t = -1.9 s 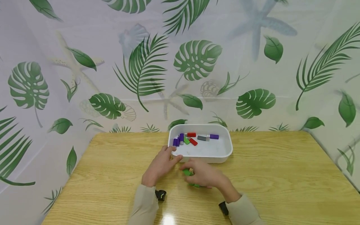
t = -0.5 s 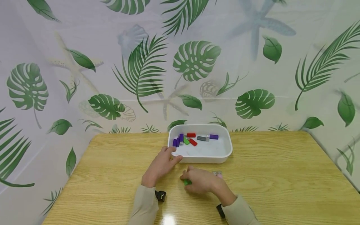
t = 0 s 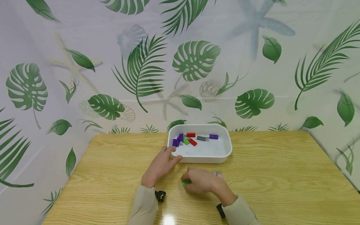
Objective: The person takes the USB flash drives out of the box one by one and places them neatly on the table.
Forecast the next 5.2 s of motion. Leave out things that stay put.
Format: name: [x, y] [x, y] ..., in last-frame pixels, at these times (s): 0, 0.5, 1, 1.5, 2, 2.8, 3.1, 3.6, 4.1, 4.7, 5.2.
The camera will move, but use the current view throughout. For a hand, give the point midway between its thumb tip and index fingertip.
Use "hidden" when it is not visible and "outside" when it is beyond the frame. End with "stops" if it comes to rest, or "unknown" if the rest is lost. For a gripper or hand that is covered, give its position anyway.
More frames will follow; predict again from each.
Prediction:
right hand: [188, 179] [189, 180] [190, 180] [190, 178] [190, 163] [208, 140] [207, 137] [201, 142] [207, 139] stops

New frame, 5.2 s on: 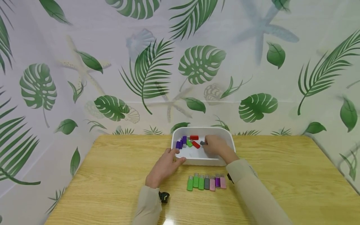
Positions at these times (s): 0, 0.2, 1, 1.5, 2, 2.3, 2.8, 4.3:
gray USB flash drive: [203, 143] [205, 140] [216, 138] [220, 137] [222, 142] [222, 142] [219, 175] [217, 206]
right hand: [209, 144] [209, 141] [218, 138] [221, 137] [222, 142] [223, 143] [222, 176] [218, 199]

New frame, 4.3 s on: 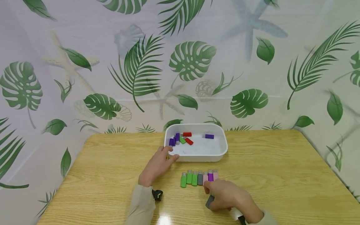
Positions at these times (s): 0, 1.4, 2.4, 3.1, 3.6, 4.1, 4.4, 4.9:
gray USB flash drive: [210, 201] [214, 193] [216, 190] [216, 193] stops
right hand: [211, 195] [213, 191] [213, 187] [213, 152] [215, 139] [211, 143] [211, 142] [211, 136]

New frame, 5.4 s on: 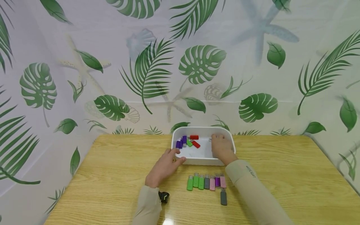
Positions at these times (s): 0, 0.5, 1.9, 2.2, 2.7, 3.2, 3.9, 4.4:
purple USB flash drive: hidden hidden [225, 138] [223, 140] [216, 148] [212, 150] [213, 145] [210, 150]
right hand: [217, 139] [217, 141] [222, 138] [220, 140] [214, 147] [215, 145] [215, 144] [212, 150]

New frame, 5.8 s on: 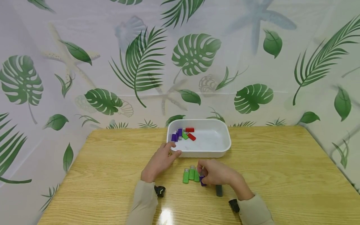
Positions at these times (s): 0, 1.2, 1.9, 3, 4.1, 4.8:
purple USB flash drive: [202, 179] [208, 192] [208, 194] [211, 194] [212, 193] [211, 190]
right hand: [204, 172] [209, 180] [209, 184] [210, 181] [210, 180] [212, 157]

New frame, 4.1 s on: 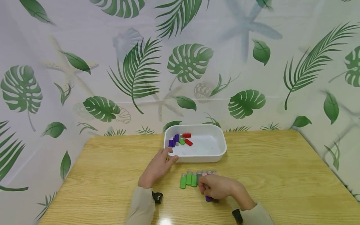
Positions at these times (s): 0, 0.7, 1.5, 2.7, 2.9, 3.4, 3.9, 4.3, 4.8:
red USB flash drive: [188, 142] [188, 142] [188, 142] [188, 141] [188, 141] [189, 143] [191, 143] [195, 134] [194, 139]
right hand: [206, 184] [208, 161] [190, 144] [193, 141] [194, 139] [196, 142] [198, 143] [196, 134] [198, 133]

